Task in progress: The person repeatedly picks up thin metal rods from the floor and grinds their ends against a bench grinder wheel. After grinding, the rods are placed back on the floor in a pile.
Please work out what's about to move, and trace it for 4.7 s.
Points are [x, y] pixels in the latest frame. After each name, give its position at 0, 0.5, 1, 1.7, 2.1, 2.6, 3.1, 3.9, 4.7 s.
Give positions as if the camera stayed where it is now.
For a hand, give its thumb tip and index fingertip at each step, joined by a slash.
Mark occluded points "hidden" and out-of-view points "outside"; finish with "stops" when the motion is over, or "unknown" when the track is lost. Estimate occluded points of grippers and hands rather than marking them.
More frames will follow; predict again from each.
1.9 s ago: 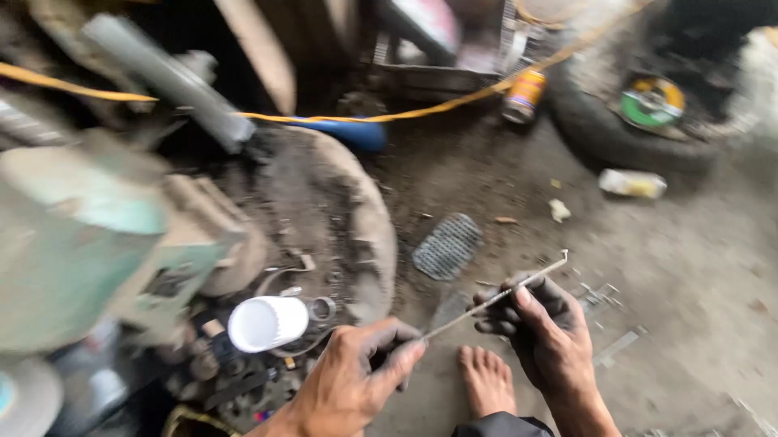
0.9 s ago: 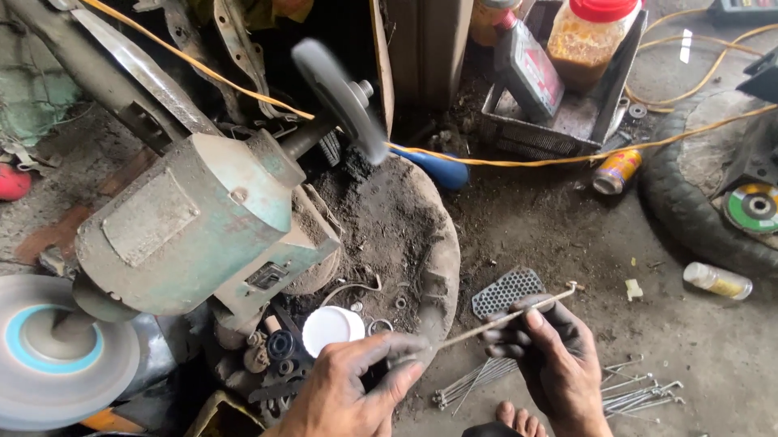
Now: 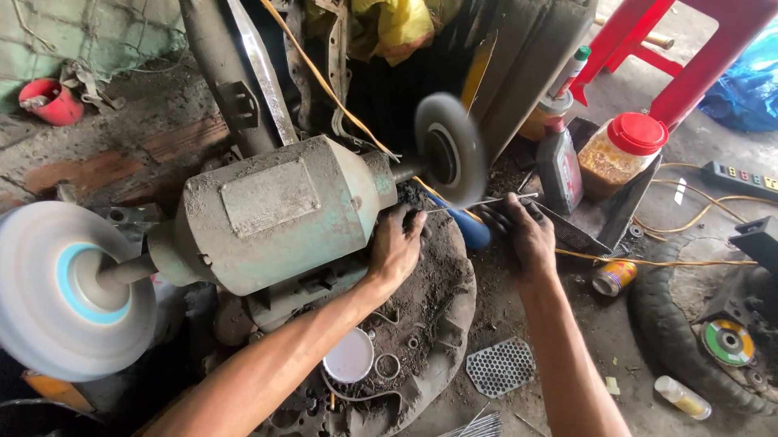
thin metal spoke with hooked end: [474, 204] [474, 204] [452, 208] [466, 211] [437, 222] [447, 214] [449, 217] [432, 264] [430, 256]
left hand: [422, 215]/[425, 218] [421, 215]/[426, 219] [407, 232]/[414, 236] [417, 238]/[425, 237] [386, 254]/[400, 256] [398, 241]/[413, 247] [401, 248]/[416, 256] [384, 297]/[393, 290] [379, 289]/[382, 276]
right hand: [510, 194]/[504, 200] [503, 191]/[500, 194] [475, 190]/[471, 194] [522, 189]/[521, 181] [484, 190]/[488, 181] [501, 181]/[499, 182] [503, 178]/[500, 178] [440, 270]/[433, 244] [493, 228]/[488, 221]

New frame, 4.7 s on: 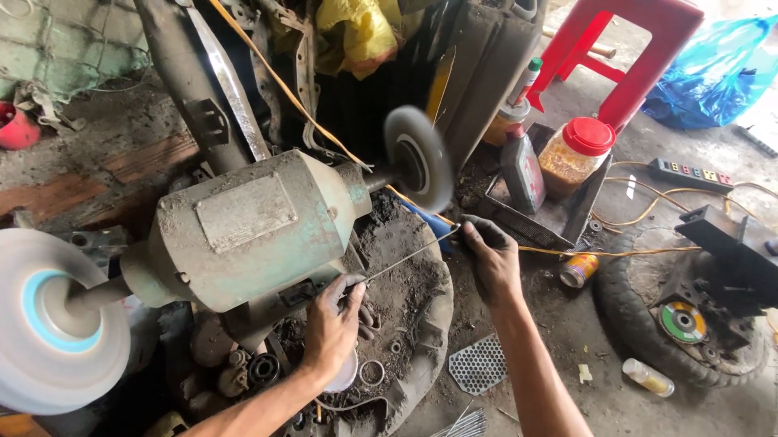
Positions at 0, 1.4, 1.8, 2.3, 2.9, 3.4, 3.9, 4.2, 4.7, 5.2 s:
thin metal spoke with hooked end: [410, 256] [444, 197] [461, 201] [564, 330] [534, 334] [411, 239] [434, 205] [457, 196] [451, 212] [473, 296]
left hand: [363, 291]/[364, 279] [397, 221]/[405, 228] [422, 217]/[430, 227] [489, 364]/[497, 349] [459, 364]/[460, 345] [373, 272]/[386, 278] [389, 229]/[402, 235] [413, 214]/[425, 222] [405, 240]/[417, 246] [404, 346]/[411, 333]
right hand: [466, 226]/[461, 220] [480, 173]/[482, 173] [511, 172]/[513, 170] [537, 339]/[541, 320] [593, 329]/[586, 306] [451, 201]/[458, 196] [476, 176]/[480, 176] [506, 170]/[509, 172] [501, 180]/[503, 179] [487, 297]/[490, 275]

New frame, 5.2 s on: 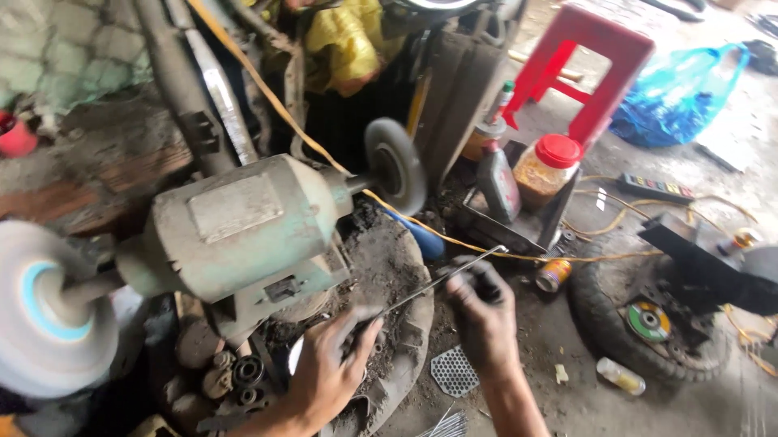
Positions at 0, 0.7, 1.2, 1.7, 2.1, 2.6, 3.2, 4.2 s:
thin metal spoke with hooked end: [438, 282] [450, 318] [404, 239] [426, 209] [497, 289] [580, 390] outside outside
left hand: [374, 327]/[381, 317] [385, 348]/[386, 322] [363, 267]/[372, 273] [389, 229]/[395, 238] [431, 328]/[437, 320] [443, 422]/[441, 381] outside [499, 430]/[494, 434]
right hand: [450, 282]/[454, 264] [500, 310]/[492, 296] [442, 220]/[437, 221] [456, 191]/[454, 192] [486, 302]/[484, 287] [589, 391]/[583, 389] outside outside

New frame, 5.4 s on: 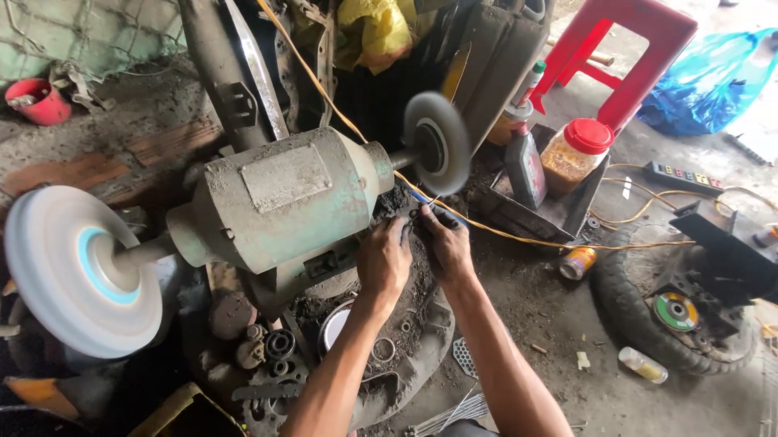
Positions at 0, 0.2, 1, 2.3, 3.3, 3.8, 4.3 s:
thin metal spoke with hooked end: [419, 214] [420, 213] [425, 215] [440, 225] outside outside outside
left hand: [406, 227]/[407, 218] [413, 227]/[411, 222] [416, 234]/[416, 225] [433, 242]/[440, 239] [541, 420]/[549, 418] outside outside
right hand: [421, 202]/[419, 206] [424, 202]/[424, 206] [423, 205]/[424, 208] [436, 215]/[437, 215] outside outside outside

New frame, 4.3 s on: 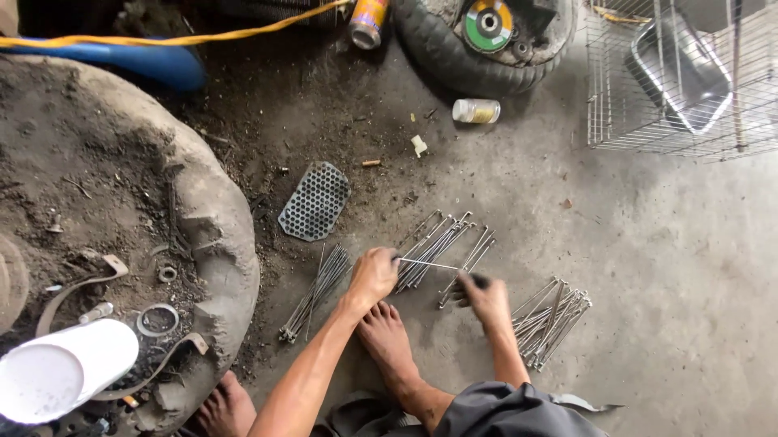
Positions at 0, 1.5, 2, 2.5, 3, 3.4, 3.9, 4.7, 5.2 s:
thin metal spoke with hooked end: [468, 285] [462, 246] [473, 254] [469, 255] [456, 235] hidden hidden hidden hidden
bundle of shiny metal spokes: [432, 250] [432, 247] [424, 242] [419, 249] [402, 261] [386, 274] [399, 287] [397, 252] [365, 244]
bunch of dark metal spokes: [316, 293] [316, 293] [316, 293] [316, 293] [316, 293] [316, 293] [316, 293] [312, 308] [300, 357]
left hand: [399, 267]/[398, 271] [419, 269]/[417, 247] [418, 253]/[415, 252] [430, 264]/[427, 264] [412, 276]/[411, 281] [379, 288]/[377, 280] [408, 271]/[407, 265] [320, 319]/[318, 320] [334, 332]/[313, 330]
right hand: [457, 271]/[457, 281] [459, 267]/[466, 256] [479, 283]/[482, 271] [465, 289]/[456, 276] [450, 269]/[447, 247] [410, 281]/[415, 274] [394, 315]/[410, 319] [389, 256]/[402, 269] [378, 251]/[390, 243]

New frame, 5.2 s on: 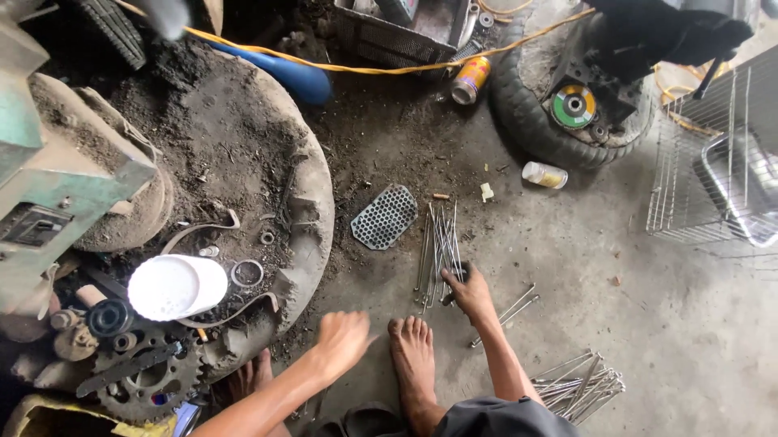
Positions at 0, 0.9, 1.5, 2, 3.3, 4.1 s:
bundle of shiny metal spokes: [441, 255] [381, 333] stops
bunch of dark metal spokes: [346, 346] [343, 184] [131, 98] [107, 101] [133, 103] [118, 136]
left hand: [379, 334]/[360, 328] [350, 201]/[357, 204] [153, 123]/[183, 136] [123, 123]/[155, 138] [160, 130]/[189, 153] [162, 155]/[186, 154]
right hand: [441, 270]/[450, 267] [361, 168]/[355, 157] [151, 88]/[172, 87] [125, 74]/[136, 78] [139, 82]/[145, 82] [148, 115]/[160, 113]

